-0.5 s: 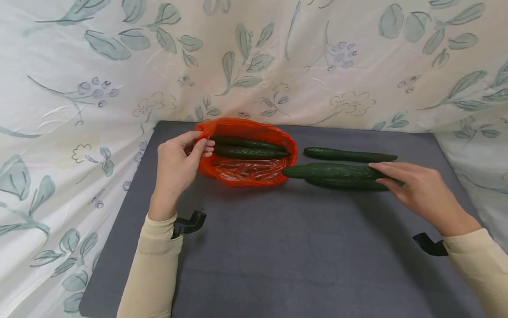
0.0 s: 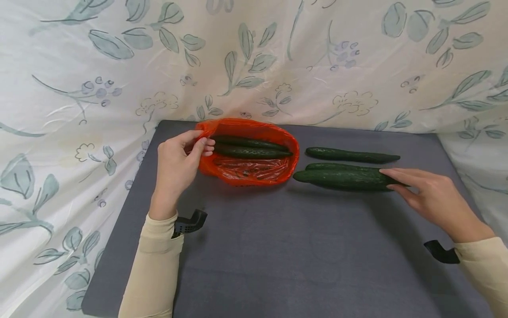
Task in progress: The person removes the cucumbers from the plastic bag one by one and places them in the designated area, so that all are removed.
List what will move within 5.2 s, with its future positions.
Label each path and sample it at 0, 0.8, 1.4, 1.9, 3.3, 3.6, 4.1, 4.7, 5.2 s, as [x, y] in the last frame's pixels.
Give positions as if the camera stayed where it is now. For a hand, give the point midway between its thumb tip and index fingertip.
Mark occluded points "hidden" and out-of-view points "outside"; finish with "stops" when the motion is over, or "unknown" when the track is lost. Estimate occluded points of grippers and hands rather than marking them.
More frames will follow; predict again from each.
green cucumber: [349, 178] [359, 188] [357, 195] [357, 196] stops
right hand: [390, 181] [398, 193] [395, 200] [393, 202] [388, 195] [377, 185] [360, 167] [325, 152] [306, 149]

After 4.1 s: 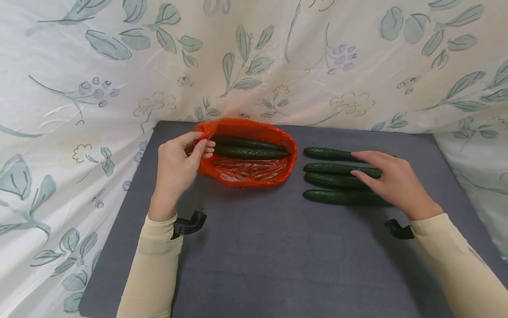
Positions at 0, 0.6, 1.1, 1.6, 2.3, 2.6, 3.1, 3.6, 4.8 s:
right hand: [357, 166] [322, 152] [303, 149] [285, 147] [269, 151] [265, 153] [262, 153] stops

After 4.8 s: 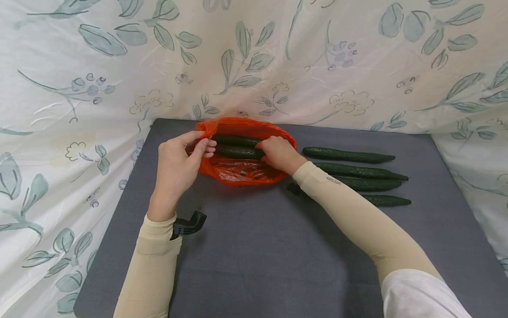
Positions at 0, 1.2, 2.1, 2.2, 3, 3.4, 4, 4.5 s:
green cucumber: [249, 153] [247, 149] [253, 152] [254, 152] [266, 158] [274, 158] [293, 164] [307, 165]
right hand: [260, 155] [260, 149] [275, 152] [277, 152] [294, 156] [304, 158] [325, 163] [340, 166]

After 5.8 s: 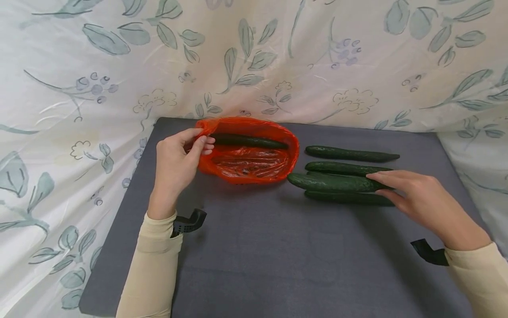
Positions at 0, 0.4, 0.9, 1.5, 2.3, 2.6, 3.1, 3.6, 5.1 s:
green cucumber: [340, 183] [348, 191] [351, 198] [353, 206] [352, 209] [352, 209] [352, 209] [351, 209] [344, 209]
right hand: [375, 186] [386, 195] [388, 202] [388, 211] [385, 214] [385, 215] [387, 214] [385, 208] [320, 145]

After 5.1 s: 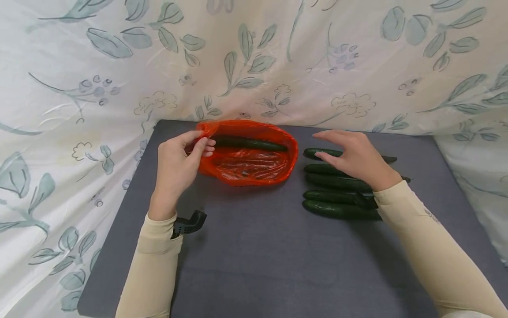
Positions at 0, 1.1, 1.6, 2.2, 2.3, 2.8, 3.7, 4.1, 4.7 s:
right hand: [318, 147] [274, 139] [262, 141] stops

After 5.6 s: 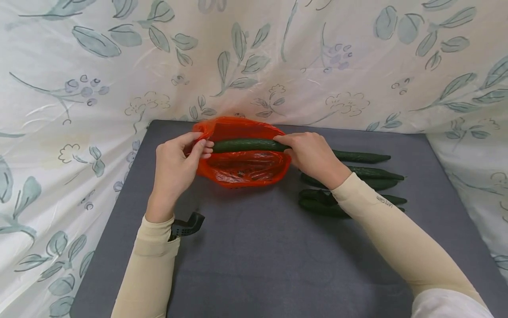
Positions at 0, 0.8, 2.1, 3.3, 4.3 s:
green cucumber: [252, 145] [268, 151] [315, 169] [347, 205] [351, 224]
right hand: [282, 145] [300, 152] [351, 173] [377, 205] [381, 228]

